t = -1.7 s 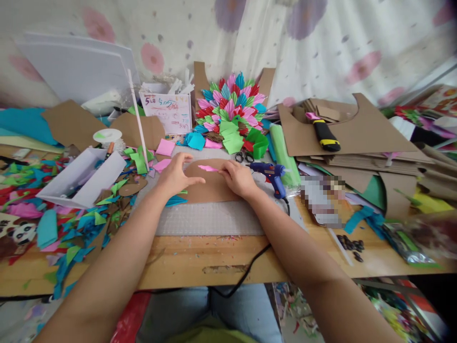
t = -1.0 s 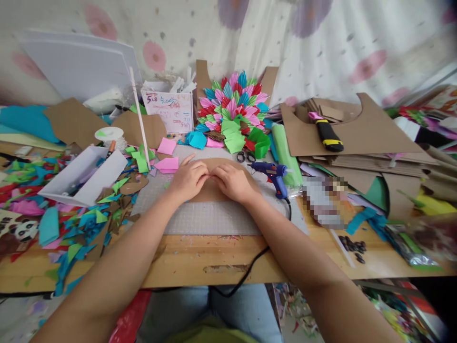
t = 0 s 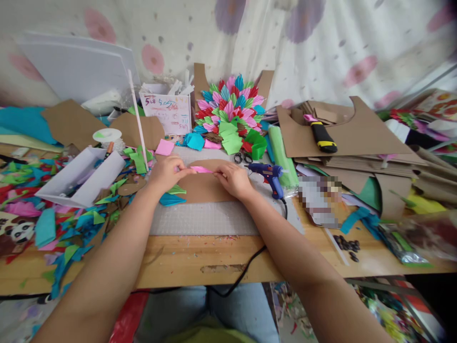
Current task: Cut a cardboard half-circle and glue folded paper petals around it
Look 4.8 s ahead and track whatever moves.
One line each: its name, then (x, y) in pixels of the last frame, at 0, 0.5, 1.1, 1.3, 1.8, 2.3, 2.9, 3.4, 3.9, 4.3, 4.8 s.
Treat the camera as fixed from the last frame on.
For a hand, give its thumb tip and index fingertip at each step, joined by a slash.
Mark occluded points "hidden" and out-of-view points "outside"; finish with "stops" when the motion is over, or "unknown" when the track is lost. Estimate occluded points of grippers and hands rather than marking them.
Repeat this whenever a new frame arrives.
pink folded paper petal: (201, 170) (199, 176) (198, 166) (200, 160) (198, 164) (199, 165) (196, 177) (177, 162) (169, 171) stops
blue hot glue gun: (269, 173) (269, 173) (269, 173) (269, 173) (269, 173) (269, 173) (269, 173) (269, 173) (270, 173) (268, 164) (207, 166)
left hand: (195, 168)/(186, 173) (200, 170)/(196, 164) (198, 160)/(191, 155) (197, 162)/(190, 153) (199, 168)/(193, 158) (200, 171)/(193, 158) (200, 177)/(203, 176) (187, 161)/(185, 162) (178, 169)/(176, 169) (174, 170)/(173, 170) (170, 171)/(169, 170)
right hand: (215, 173)/(213, 174) (208, 177)/(208, 178) (206, 175)/(208, 178) (210, 172)/(212, 176) (211, 171)/(213, 175) (213, 170)/(214, 174) (206, 176)/(207, 177) (230, 158)/(229, 161) (271, 175)/(274, 173) (260, 173)/(265, 174) (203, 173)/(212, 176)

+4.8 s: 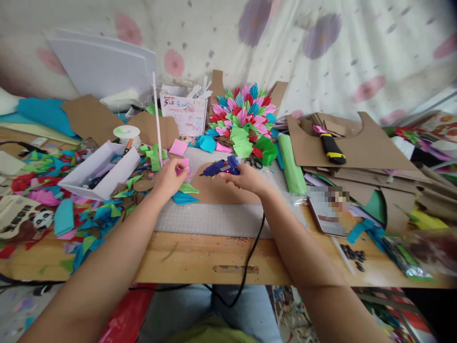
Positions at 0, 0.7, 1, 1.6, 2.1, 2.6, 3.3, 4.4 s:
pink folded paper petal: (183, 167) (185, 171) (185, 171) (185, 171) (184, 171) (185, 172) (187, 173) (192, 176)
blue hot glue gun: (224, 168) (220, 172) (220, 171) (222, 171) (224, 170) (278, 168) (278, 177) (278, 177)
left hand: (185, 169)/(184, 169) (192, 171)/(191, 171) (193, 172)/(191, 171) (192, 172)/(191, 171) (192, 171)/(190, 171) (192, 171)/(191, 171) (195, 172)/(193, 172) (181, 169)/(182, 165)
right hand: (219, 174)/(225, 178) (215, 179)/(219, 176) (215, 180)/(219, 176) (217, 179)/(220, 175) (220, 177)/(226, 176) (268, 171)/(270, 177) (282, 164)/(294, 153) (204, 181)/(204, 182)

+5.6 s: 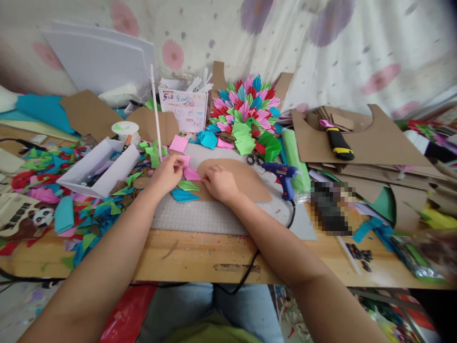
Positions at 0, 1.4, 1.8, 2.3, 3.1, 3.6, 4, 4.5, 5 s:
left hand: (180, 168)/(184, 163) (188, 171)/(191, 170) (182, 166)/(187, 165) (181, 166)/(186, 166) (164, 165)/(176, 161) (176, 166)/(181, 163) (178, 166)/(181, 164) (195, 177)/(196, 175) (189, 168)/(191, 165)

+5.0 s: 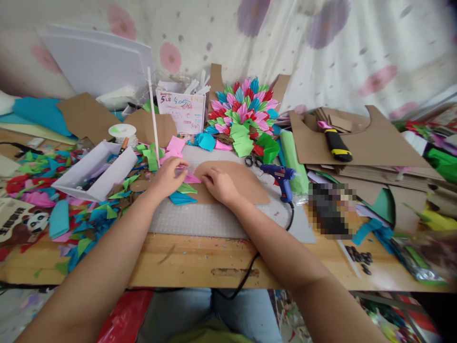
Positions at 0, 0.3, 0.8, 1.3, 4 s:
pink folded paper petal: (190, 178) (189, 196) stops
cardboard half-circle: (232, 182) (232, 182) (224, 183) (220, 188) (216, 194)
left hand: (187, 171)/(188, 167) (179, 167)/(180, 166) (171, 162)/(173, 160) (168, 158)/(172, 156) (173, 164)/(177, 160)
right hand: (203, 177)/(201, 179) (210, 170)/(206, 171) (228, 165)/(224, 158) (215, 177)/(214, 167) unknown

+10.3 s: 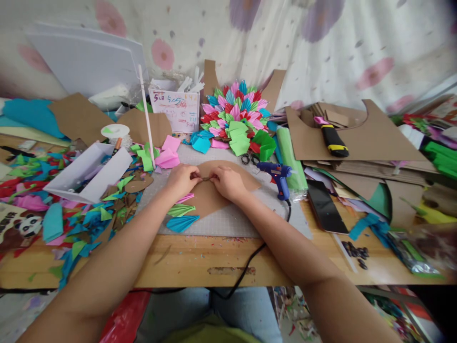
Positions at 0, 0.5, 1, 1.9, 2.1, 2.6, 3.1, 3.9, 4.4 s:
left hand: (201, 180)/(200, 179) (202, 178)/(202, 173) (201, 175)/(204, 177) (202, 174)/(200, 177) (197, 172)/(195, 176) (203, 176)/(202, 162) (206, 175)/(205, 178) (187, 159)/(187, 154) (198, 167)/(193, 157)

